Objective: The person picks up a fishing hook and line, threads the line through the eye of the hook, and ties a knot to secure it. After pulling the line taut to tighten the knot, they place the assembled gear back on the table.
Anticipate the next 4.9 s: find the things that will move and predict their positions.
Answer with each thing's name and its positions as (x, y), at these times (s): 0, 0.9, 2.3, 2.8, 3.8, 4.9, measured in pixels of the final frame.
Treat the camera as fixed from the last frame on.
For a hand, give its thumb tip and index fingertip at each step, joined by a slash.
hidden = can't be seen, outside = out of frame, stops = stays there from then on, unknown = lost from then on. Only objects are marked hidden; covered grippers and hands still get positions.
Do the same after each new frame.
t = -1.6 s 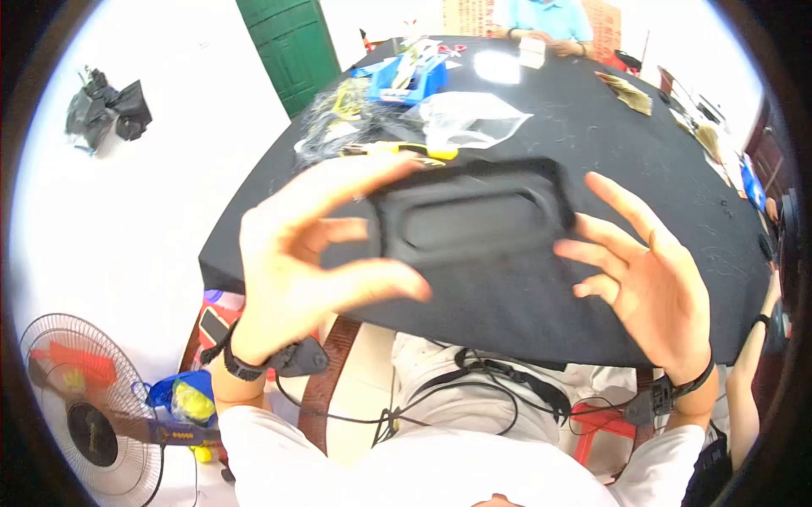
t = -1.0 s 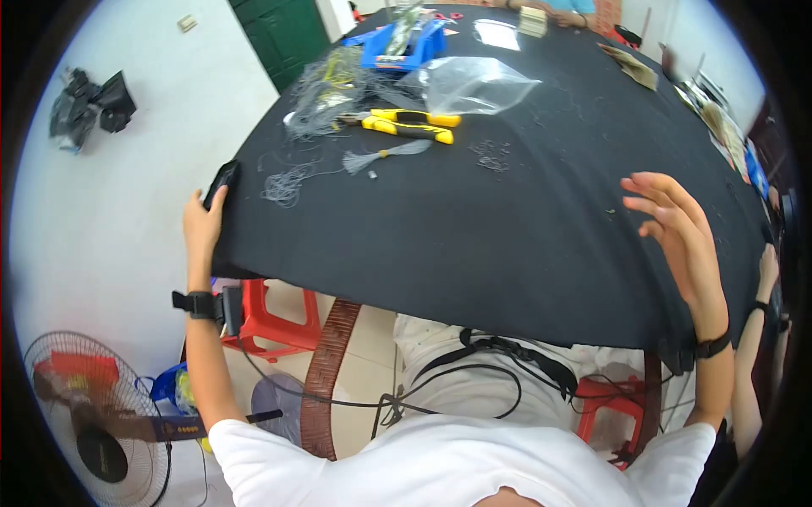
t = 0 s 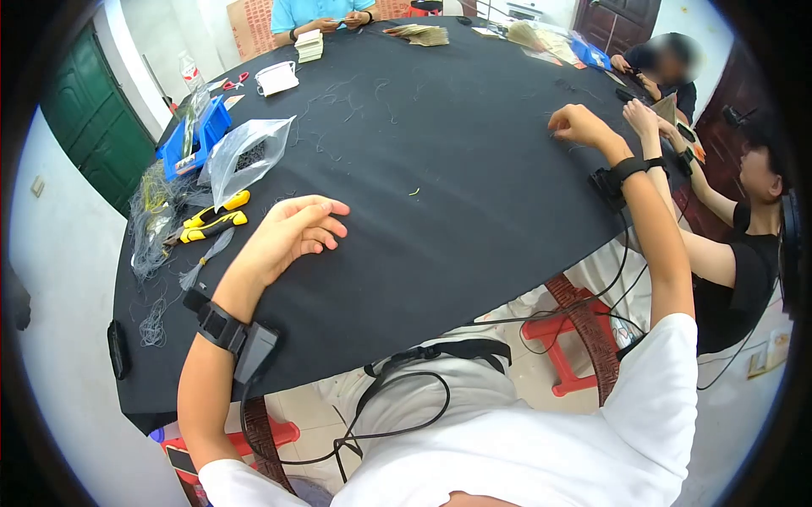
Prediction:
thin gray fishing line: hidden (347, 260) (339, 297) (329, 305) (311, 321) hidden
left hand: (332, 207)/(347, 215) (271, 181)/(289, 177) (335, 213)/(345, 220) (257, 197)/(261, 200) (281, 196)/(283, 195) (302, 198)/(300, 215)
right hand: (561, 133)/(555, 126) (312, 152)/(297, 137) (353, 210)/(349, 209) unknown

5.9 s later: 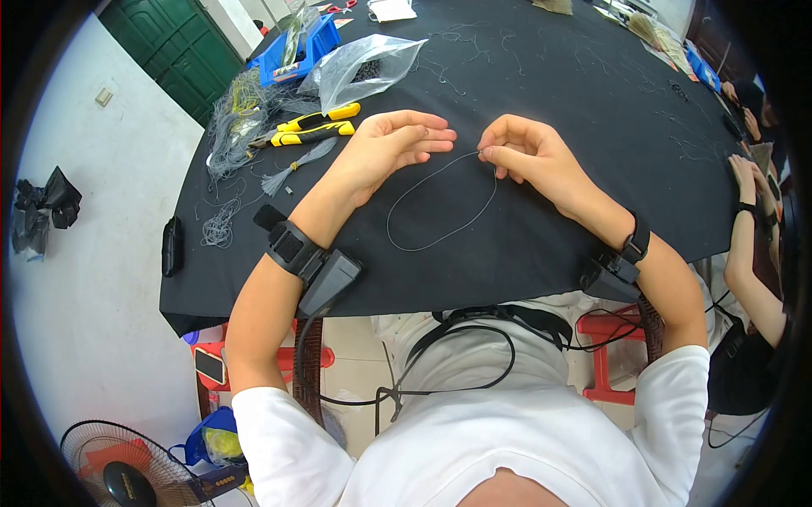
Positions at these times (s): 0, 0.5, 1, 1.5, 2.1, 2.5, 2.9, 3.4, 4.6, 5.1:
thin gray fishing line: (412, 250) (412, 250) (411, 250) (411, 250) (411, 250) (411, 250) (411, 250) (410, 250) (427, 246) (429, 243)
left hand: (428, 124)/(443, 122) (427, 138)/(446, 135) (429, 147)/(447, 130) (435, 147)/(442, 131) (440, 147)/(442, 127) (436, 146)/(443, 130) (435, 139)/(442, 120) (433, 129)/(439, 115) (470, 164)/(474, 149) (468, 154)/(470, 145)

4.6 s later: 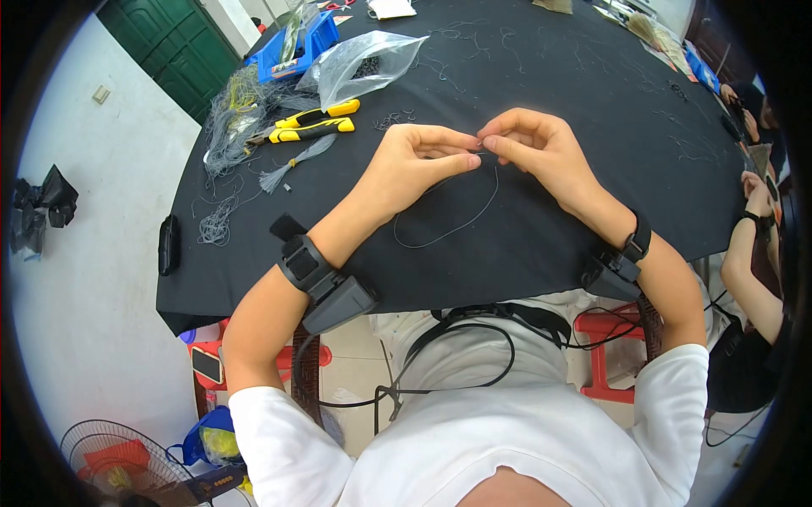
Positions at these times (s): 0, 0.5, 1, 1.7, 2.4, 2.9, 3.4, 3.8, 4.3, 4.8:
left hand: (473, 161)/(476, 146) (471, 151)/(473, 142) (472, 155)/(474, 148) (472, 156)/(470, 154) (469, 150)/(467, 150) (470, 153)/(470, 152) (468, 153)/(470, 150) (469, 152)/(470, 150) (468, 154)/(468, 151) (461, 148)/(461, 147)
right hand: (492, 141)/(483, 136) (490, 147)/(481, 139) (489, 152)/(487, 149) stops

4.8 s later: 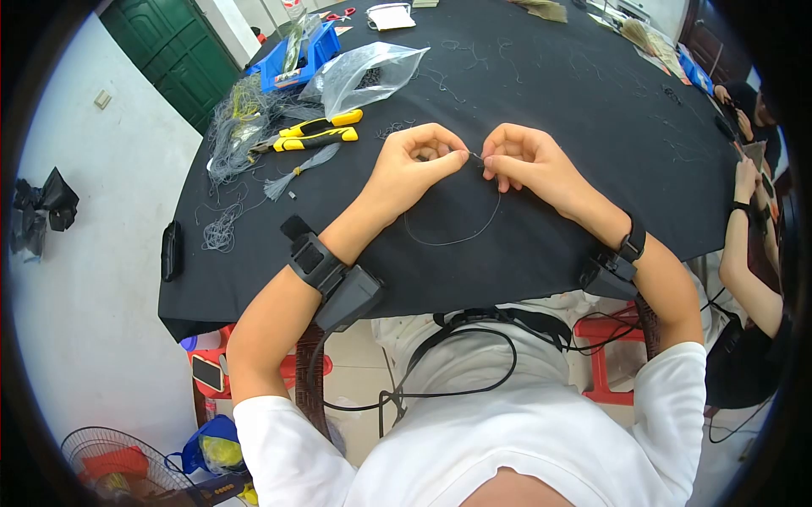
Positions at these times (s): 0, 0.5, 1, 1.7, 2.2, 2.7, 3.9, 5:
thin gray fishing line: (441, 243) (444, 244) (443, 236) (476, 159) (473, 161) (472, 161) (481, 165) (479, 166)
small metal fishing hook: (472, 153) (465, 147) (459, 140) (455, 135) (464, 142) (465, 142) (475, 133) (475, 135)
right hand: (492, 160)/(486, 160) (502, 177)/(516, 173) (506, 184)/(512, 181) (500, 87)/(495, 85) (482, 135)/(473, 130) (485, 128)/(475, 123) stops

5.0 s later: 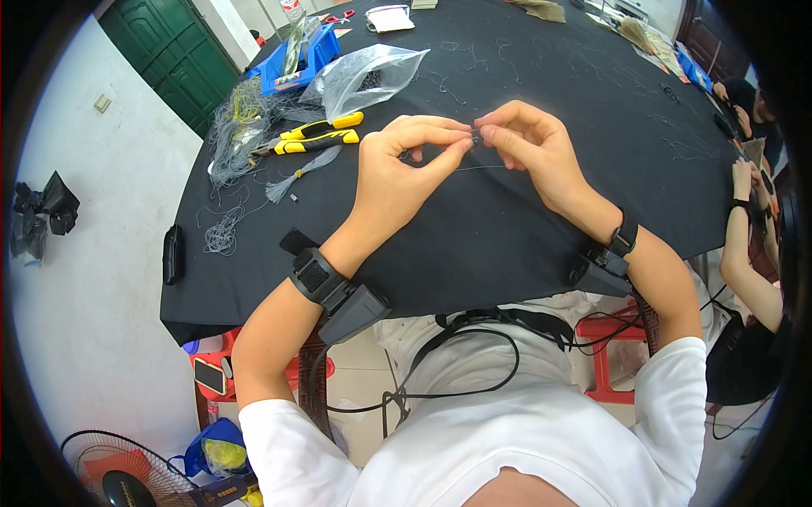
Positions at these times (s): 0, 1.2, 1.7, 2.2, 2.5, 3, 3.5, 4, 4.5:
thin gray fishing line: (481, 167) (482, 166) (482, 167) (482, 167) (483, 167) (479, 167) (468, 165) (470, 176) (462, 161)
right hand: (489, 131)/(480, 127) (482, 147)/(479, 145) (483, 149)/(480, 147) (482, 147)/(478, 145) (486, 143)/(479, 144) (486, 138)/(480, 143) (478, 155)/(472, 155) (475, 155)/(474, 156) (470, 174)/(468, 177)

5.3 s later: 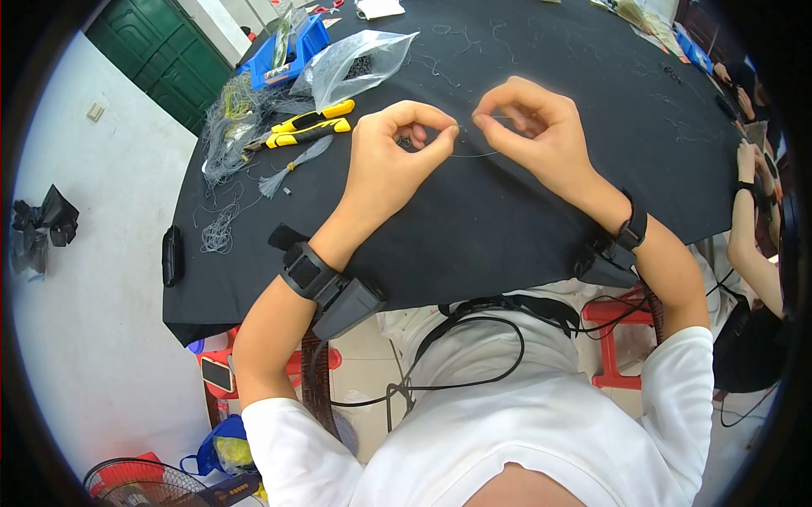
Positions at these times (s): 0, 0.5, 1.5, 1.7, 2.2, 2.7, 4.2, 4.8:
thin gray fishing line: (472, 156) (479, 181) (499, 155) (496, 166) (459, 159) (497, 146) (504, 151) (487, 190)
small metal fishing hook: (462, 129) (469, 125) (485, 144) (484, 141) (455, 112) (483, 143) (488, 153) (471, 129)
left hand: (451, 137)/(451, 126) (457, 134)/(461, 122) (468, 151)/(471, 141) (466, 147)/(468, 138) (445, 122)/(446, 111) (466, 150)/(470, 138) (468, 157)/(476, 144) (456, 139)/(461, 125)
right hand: (483, 128)/(482, 117) (470, 139)/(469, 140) (483, 116)/(481, 110) (480, 123)/(476, 123) (467, 158)/(471, 160) (490, 118)/(489, 108) (489, 116)/(493, 108) (466, 159)/(471, 162)

